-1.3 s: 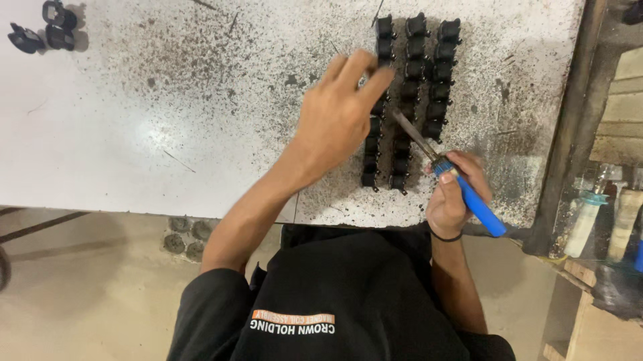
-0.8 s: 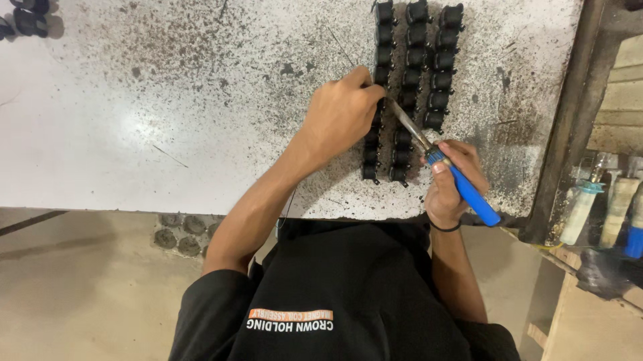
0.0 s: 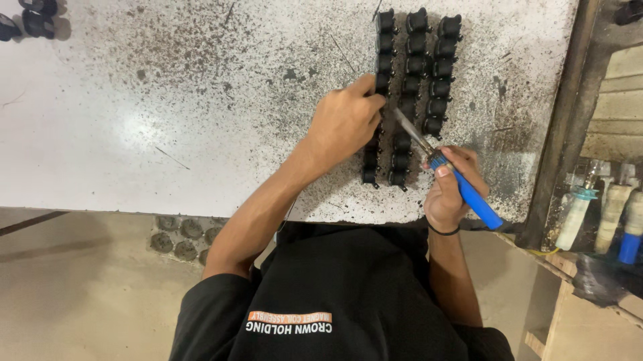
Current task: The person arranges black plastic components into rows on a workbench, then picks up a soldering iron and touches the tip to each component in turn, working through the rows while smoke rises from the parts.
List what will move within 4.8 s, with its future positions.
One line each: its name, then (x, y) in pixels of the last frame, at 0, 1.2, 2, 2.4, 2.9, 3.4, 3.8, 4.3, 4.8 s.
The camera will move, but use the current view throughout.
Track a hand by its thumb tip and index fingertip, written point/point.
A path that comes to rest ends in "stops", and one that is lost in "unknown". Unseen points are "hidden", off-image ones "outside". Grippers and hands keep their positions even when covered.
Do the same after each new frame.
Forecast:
blue-handled soldering iron: (442, 164) (481, 144) (447, 143) (448, 142) (449, 142) (452, 141) (494, 130) (461, 113) (458, 114)
thin solder wire: (291, 208) (293, 211) (301, 192) (302, 194) (305, 192) (305, 192) (301, 200) (300, 185) (298, 189)
left hand: (375, 110)/(377, 107) (367, 94)/(384, 88) (373, 84)/(380, 82) (373, 88)/(378, 84) (375, 85)/(382, 82) (376, 84)/(380, 80) (375, 81)/(380, 80) (372, 46)/(390, 34) (376, 63)/(377, 64)
right hand: (443, 168)/(445, 151) (481, 149)/(482, 132) (445, 144)/(448, 128) (448, 142)/(450, 128) (452, 143)/(455, 128) (451, 142)/(455, 127) (487, 133)/(492, 116) (457, 115)/(461, 99) (452, 112)/(454, 97)

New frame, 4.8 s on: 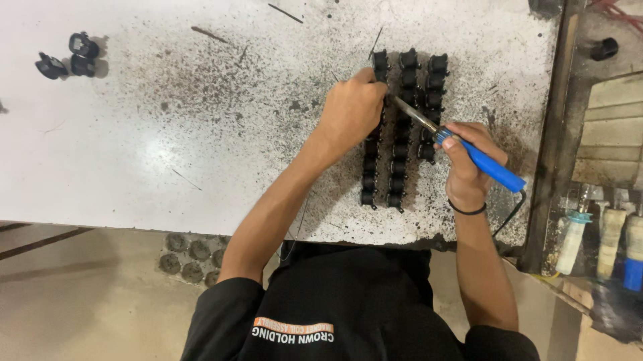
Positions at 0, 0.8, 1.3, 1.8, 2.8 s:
blue-handled soldering iron: (453, 141) (456, 137) (451, 140) (465, 107) (455, 115)
thin solder wire: (303, 212) (305, 210) (305, 208) (305, 182) (305, 199)
left hand: (377, 96)/(378, 97) (375, 97)/(377, 97) (374, 94)/(376, 92) outside (375, 76)/(375, 78)
right hand: (448, 140)/(449, 127) (449, 138)/(451, 125) (445, 136)/(447, 123) (462, 102)/(466, 90) (453, 109)/(451, 99)

